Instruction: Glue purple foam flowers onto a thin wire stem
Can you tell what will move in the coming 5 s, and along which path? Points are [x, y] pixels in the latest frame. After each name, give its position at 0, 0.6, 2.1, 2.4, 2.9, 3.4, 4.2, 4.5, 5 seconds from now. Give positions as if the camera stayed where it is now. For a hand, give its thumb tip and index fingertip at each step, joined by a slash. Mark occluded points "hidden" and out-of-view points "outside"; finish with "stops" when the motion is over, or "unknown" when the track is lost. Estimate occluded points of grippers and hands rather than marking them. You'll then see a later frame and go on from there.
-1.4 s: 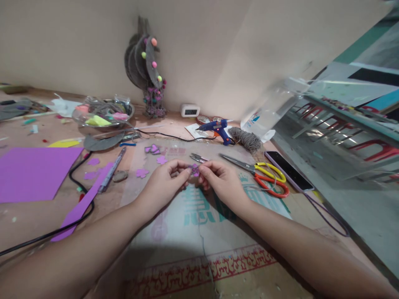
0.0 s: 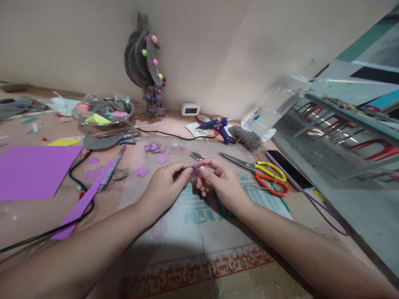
left hand: [191, 170]/[195, 178] [193, 172]/[195, 180] [194, 170]/[197, 178] [194, 168]/[195, 174] [193, 167]/[193, 172] [192, 167]/[192, 172] [194, 171]/[195, 169] [193, 171]/[193, 172] [195, 170]/[195, 165]
right hand: [199, 167]/[196, 168] [198, 167]/[199, 171] [207, 161]/[210, 165] [205, 159]/[205, 166] [203, 157]/[202, 162] [199, 166]/[198, 168] [199, 171]/[198, 178] stops

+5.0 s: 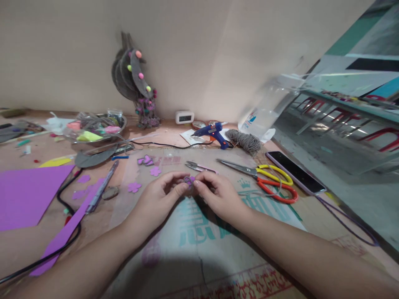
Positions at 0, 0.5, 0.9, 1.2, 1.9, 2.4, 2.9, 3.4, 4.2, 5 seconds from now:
blue hot glue gun: [211, 131] [211, 131] [211, 131] [211, 131] [211, 131] [211, 131] [211, 131] [211, 131] [234, 131] [225, 187]
left hand: [188, 182]/[189, 176] [185, 182]/[187, 185] [188, 186]/[190, 190] [188, 187]/[191, 191] [188, 184]/[187, 185] [185, 181]/[182, 182] [184, 179]/[180, 182] [186, 179]/[182, 181] [183, 179]/[180, 181] [182, 178]/[178, 183]
right hand: [194, 181]/[194, 190] [197, 179]/[194, 188] [193, 183]/[192, 187] [194, 184]/[194, 188] [195, 180]/[191, 175] [188, 201]/[188, 200] [202, 198]/[198, 185] [223, 146]/[226, 133] [221, 142]/[219, 141] [210, 196]/[219, 192]

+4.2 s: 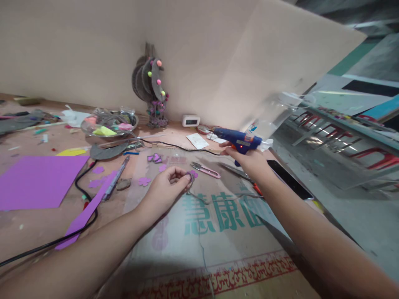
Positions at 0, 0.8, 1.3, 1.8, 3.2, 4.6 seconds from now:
blue hot glue gun: [238, 140] [229, 187] [227, 189] [227, 189] [228, 186] hidden
right hand: [226, 148]/[224, 147] [215, 194]/[222, 192] [212, 194]/[220, 192] [213, 193]/[220, 192] [216, 191]/[223, 191] unknown

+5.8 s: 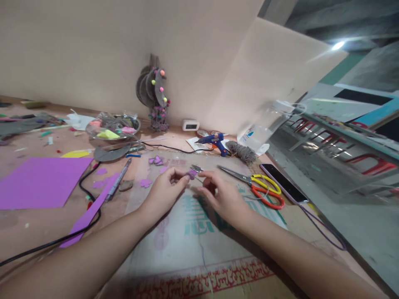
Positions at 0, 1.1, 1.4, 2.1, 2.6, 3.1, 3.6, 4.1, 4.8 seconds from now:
left hand: [189, 177]/[187, 180] [192, 179]/[190, 180] [192, 179]/[192, 178] [192, 179]/[193, 178] [191, 178]/[194, 181] stops
right hand: [201, 188]/[199, 179] [201, 174]/[200, 177] [197, 176]/[197, 179] [195, 179]/[193, 182] [198, 178]/[195, 175] [199, 180]/[197, 182] [197, 181]/[197, 176] [200, 178]/[198, 185] [199, 182]/[195, 180]

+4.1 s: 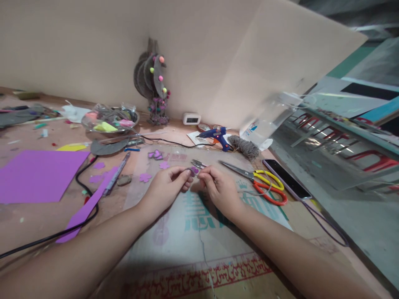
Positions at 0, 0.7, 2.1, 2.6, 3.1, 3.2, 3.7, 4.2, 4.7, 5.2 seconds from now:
left hand: [193, 171]/[195, 179] [192, 170]/[195, 176] [194, 178]/[199, 181] [196, 179]/[201, 179] [193, 175]/[193, 185] [192, 175]/[193, 183] [194, 173]/[193, 181] [193, 175]/[193, 167] [193, 175]/[196, 174] [194, 176]/[195, 175]
right hand: [201, 173]/[199, 180] [200, 177]/[196, 174] [201, 167]/[202, 174] [198, 168]/[199, 177] [199, 169]/[197, 176] [200, 170]/[195, 172] [195, 175]/[195, 174] [198, 173]/[199, 177] [197, 176]/[195, 179] [197, 176]/[195, 180]

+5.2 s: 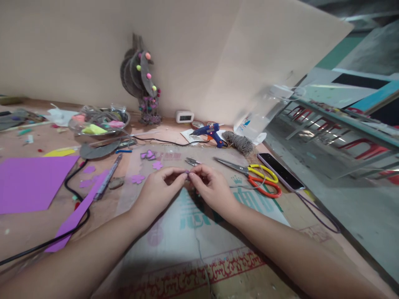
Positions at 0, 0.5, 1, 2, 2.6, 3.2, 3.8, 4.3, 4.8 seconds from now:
right hand: [190, 174]/[189, 178] [190, 175]/[191, 178] [190, 174]/[190, 166] [191, 174]/[190, 174] [193, 172]/[192, 179] [191, 174]/[190, 180] [212, 155]/[208, 161] [205, 158]/[207, 172] [206, 160]/[204, 168]

